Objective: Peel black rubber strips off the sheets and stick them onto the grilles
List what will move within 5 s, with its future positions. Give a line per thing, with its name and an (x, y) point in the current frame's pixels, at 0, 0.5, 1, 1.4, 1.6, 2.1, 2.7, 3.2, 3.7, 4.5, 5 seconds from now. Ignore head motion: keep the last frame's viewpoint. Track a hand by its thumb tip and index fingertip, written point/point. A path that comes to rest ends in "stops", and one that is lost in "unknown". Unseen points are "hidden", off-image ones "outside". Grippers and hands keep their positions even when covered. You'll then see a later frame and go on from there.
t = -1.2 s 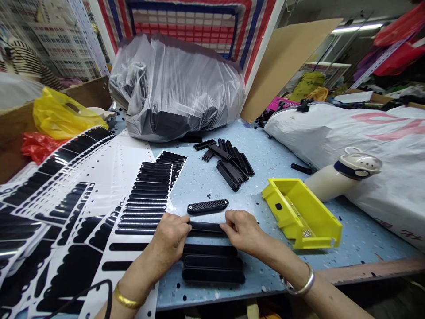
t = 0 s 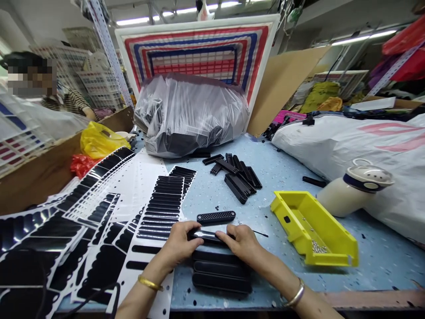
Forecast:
white sheet of black rubber strips: (157, 227) (157, 227) (157, 227) (157, 227) (157, 227) (157, 227) (160, 230) (154, 244) (151, 260) (152, 234) (159, 221)
black plastic grille: (209, 237) (207, 236) (208, 237) (212, 240) (216, 242) (209, 246) (215, 244) stops
wide glossy black rubber strip: hidden hidden hidden hidden hidden hidden hidden hidden hidden (158, 266) (213, 211)
black rubber strip with end holes: (146, 267) (146, 267) (146, 267) (146, 267) (146, 267) (146, 267) (146, 267) (153, 295) outside outside (149, 253)
left hand: (200, 239)/(204, 228) (192, 242)/(200, 232) (193, 243)/(201, 232) (199, 235)/(201, 236) (199, 235)/(201, 235) (116, 271)/(119, 275) (119, 293)/(116, 303) (108, 298)/(115, 294) (123, 278)/(125, 281) (151, 262)/(153, 270) (139, 214)/(139, 224)
right hand: (217, 231)/(228, 246) (213, 230)/(216, 238) (205, 222)/(213, 238) (216, 233)/(223, 243) (231, 235)/(234, 247) (214, 254)/(213, 261) (163, 312)/(155, 302) (154, 318)/outside (152, 304)/(146, 293) (144, 270)/(156, 280) (224, 201)/(221, 210)

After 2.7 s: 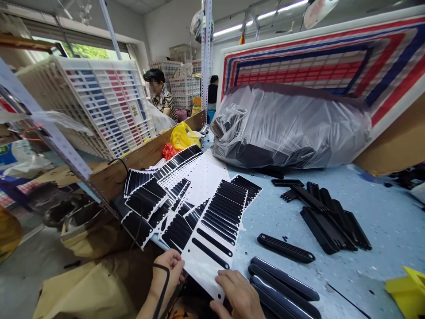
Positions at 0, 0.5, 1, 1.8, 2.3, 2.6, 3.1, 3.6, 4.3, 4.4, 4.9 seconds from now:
white sheet of black rubber strips: (218, 229) (212, 237) (212, 249) (219, 229) (218, 220) (212, 206) stops
black plastic grille: (286, 248) (286, 248) (286, 248) (286, 248) (286, 248) (286, 248) (286, 248) (286, 248) (286, 248) (286, 251) (278, 259)
wide glossy black rubber strip: hidden hidden hidden (228, 258) (299, 244) (295, 253) (290, 270) (294, 256) (313, 244) (301, 244) (283, 256)
black rubber strip with end holes: (211, 253) (207, 277) (209, 297) (217, 297) (207, 242) (207, 224) (209, 227) stops
left hand: (185, 257)/(180, 263) (185, 256)/(183, 256) (197, 249)/(195, 252) (228, 252)/(228, 260) (207, 206)/(205, 214) (198, 199)/(200, 199) (272, 240)/(260, 247) (281, 239)/(270, 246) (264, 244)/(266, 233) (261, 246)/(268, 241) (260, 251)/(264, 246)
right hand: (218, 297)/(215, 285) (209, 296)/(197, 286) (218, 284)/(213, 272) (217, 254)/(224, 268) (324, 242)/(307, 247) unknown

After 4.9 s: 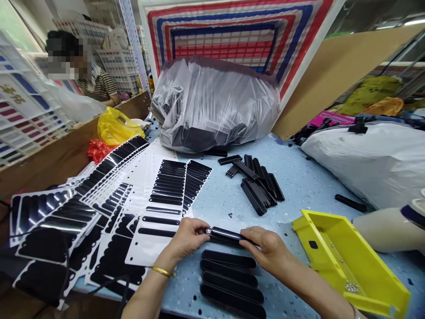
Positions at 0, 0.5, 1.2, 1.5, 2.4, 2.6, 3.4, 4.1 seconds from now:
left hand: (208, 237)/(213, 230) (208, 238)/(213, 231) (208, 238)/(213, 232) (209, 237)/(212, 232) (209, 230)/(210, 235) stops
right hand: (242, 240)/(236, 239) (238, 240)/(236, 244) (237, 241)/(235, 245) (237, 241)/(235, 244) (236, 241)/(234, 244) (236, 240)/(233, 244) (235, 241)/(230, 239) (264, 230)/(259, 237)

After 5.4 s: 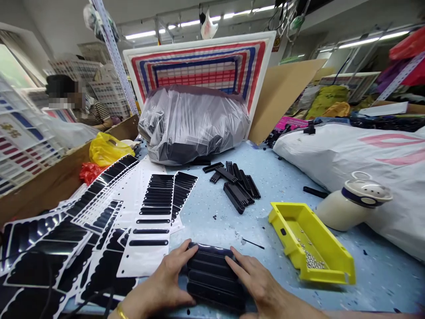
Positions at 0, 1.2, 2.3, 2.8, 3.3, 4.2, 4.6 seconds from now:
black plastic grille: (211, 251) (211, 235) stops
black plastic grille: (212, 261) (211, 226) stops
black plastic grille: (213, 270) (211, 218) (211, 219) (212, 219) (212, 255) stops
black plastic grille: (214, 281) (211, 210) (211, 211) (212, 212) (213, 246) stops
black plastic grille: (215, 296) (210, 202) (212, 204) (212, 205) (212, 205) (212, 238) (212, 238)
left hand: (188, 304)/(195, 246) (199, 200)/(190, 207) (196, 212)/(195, 216) (197, 207)/(194, 213) (194, 196)/(200, 193) (185, 233)/(187, 237) (193, 236)/(193, 248)
right hand: outside/(226, 257) (218, 211)/(222, 215) (224, 217)/(233, 225) (221, 211)/(233, 222) (222, 201)/(224, 205) (233, 233)/(227, 233) (242, 260)/(236, 263)

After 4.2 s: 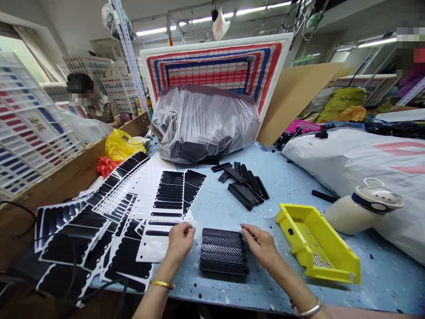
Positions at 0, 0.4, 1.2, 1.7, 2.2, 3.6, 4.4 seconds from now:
white sheet of black rubber strips: (165, 211) (165, 211) (165, 211) (165, 211) (165, 211) (171, 210) (165, 222)
black rubber strip with end holes: (161, 233) (161, 233) (161, 233) (161, 233) (161, 233) (161, 233) (159, 244)
left hand: (197, 227)/(198, 231) (205, 231)/(204, 242) unknown
right hand: (243, 230)/(237, 230) (251, 255)/(245, 259) (246, 229)/(242, 232) (233, 223)/(227, 233) (246, 223)/(233, 228) (179, 255)/(169, 255) (154, 250)/(158, 258)

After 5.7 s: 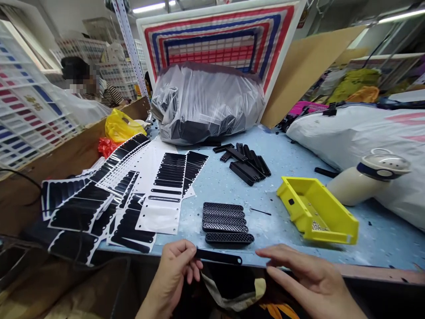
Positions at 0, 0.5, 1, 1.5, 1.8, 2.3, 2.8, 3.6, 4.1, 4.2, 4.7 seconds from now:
black plastic grille: (229, 238) (229, 238) (229, 243) (226, 248) (227, 249) (226, 248) (226, 251) stops
black rubber strip with end holes: (216, 257) (220, 258) (234, 235) (225, 236) (224, 237) (223, 237) (223, 239) stops
left hand: (201, 244)/(197, 258) (208, 246)/(205, 262) (205, 247)/(208, 235) (202, 245)/(207, 242) (200, 248)/(208, 241) (202, 243)/(208, 235) (208, 245)/(213, 237) (209, 243)/(213, 236) (209, 235)/(212, 240) stops
right hand: (264, 268)/(254, 259) (240, 265)/(228, 257) (262, 241)/(255, 240) (245, 241)/(237, 239) (240, 239)/(235, 237) (242, 240)/(234, 235) (242, 243)/(231, 237) (240, 243)/(230, 242) (240, 244)/(232, 244) (240, 244)/(232, 247) (241, 245)/(234, 251)

